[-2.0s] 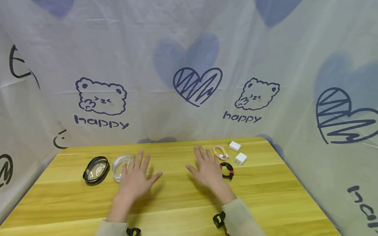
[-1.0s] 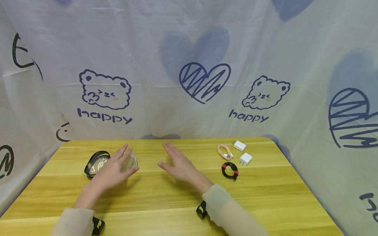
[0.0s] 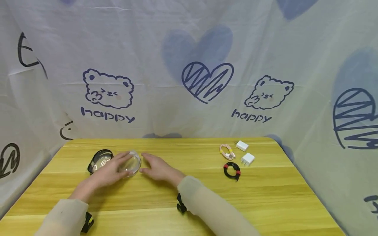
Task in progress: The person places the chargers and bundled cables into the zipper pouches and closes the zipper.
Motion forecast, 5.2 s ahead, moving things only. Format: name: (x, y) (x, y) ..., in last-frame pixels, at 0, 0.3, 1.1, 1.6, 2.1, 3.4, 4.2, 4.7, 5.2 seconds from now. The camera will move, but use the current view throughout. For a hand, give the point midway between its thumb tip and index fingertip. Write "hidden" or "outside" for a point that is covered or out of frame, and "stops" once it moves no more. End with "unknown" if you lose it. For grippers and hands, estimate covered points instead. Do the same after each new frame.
white clear zipper pouch: (130, 164) (133, 166) (160, 171) (177, 174) (184, 176) stops
left hand: (136, 160) (139, 163) (163, 166) (178, 169) (187, 171) stops
right hand: (143, 158) (143, 161) (168, 164) (184, 166) (190, 170) (217, 153) (226, 162) (225, 165) (225, 169)

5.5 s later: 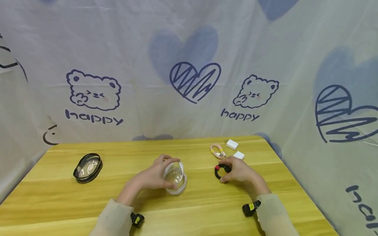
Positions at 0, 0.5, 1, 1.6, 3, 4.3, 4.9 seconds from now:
coiled black cable with red ties: (223, 172) (217, 165) (207, 163) (192, 165) (181, 173) (181, 178) (181, 178)
left hand: (179, 170) (178, 169) (179, 168) (179, 168) (179, 167) (170, 167) (170, 167)
right hand: (216, 168) (212, 162) (202, 161) (188, 162) (178, 171) stops

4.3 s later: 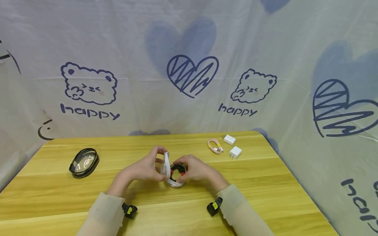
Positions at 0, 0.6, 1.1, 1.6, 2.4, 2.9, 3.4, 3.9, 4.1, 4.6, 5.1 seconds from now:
white charger: (236, 152) (236, 152) (236, 152) (236, 152) (236, 152) (236, 152) (234, 151) (232, 153) (231, 154) (225, 153) (215, 148)
right hand: (174, 170) (175, 168) (177, 162) (186, 149) (217, 137) (228, 141) (228, 147) (226, 149) (225, 149) (220, 148) (210, 144)

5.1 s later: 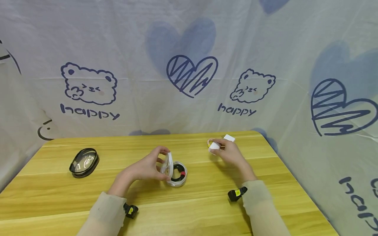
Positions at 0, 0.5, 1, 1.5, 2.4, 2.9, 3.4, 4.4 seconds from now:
white charger: (214, 147) (203, 146) (190, 153) (180, 164) (177, 170) stops
right hand: (209, 143) (199, 144) (185, 151) (176, 161) (174, 165) (179, 161) (182, 158) (180, 165)

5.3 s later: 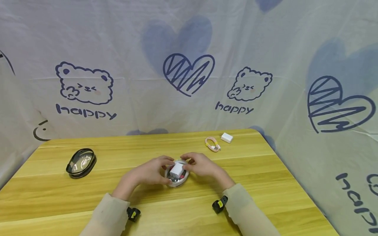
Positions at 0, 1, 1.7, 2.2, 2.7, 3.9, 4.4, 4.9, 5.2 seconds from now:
white charger: (177, 170) (174, 176) (175, 177) (175, 177) (175, 178) (176, 178) stops
right hand: (181, 159) (181, 161) (183, 167) (184, 168) (187, 169) (186, 167) stops

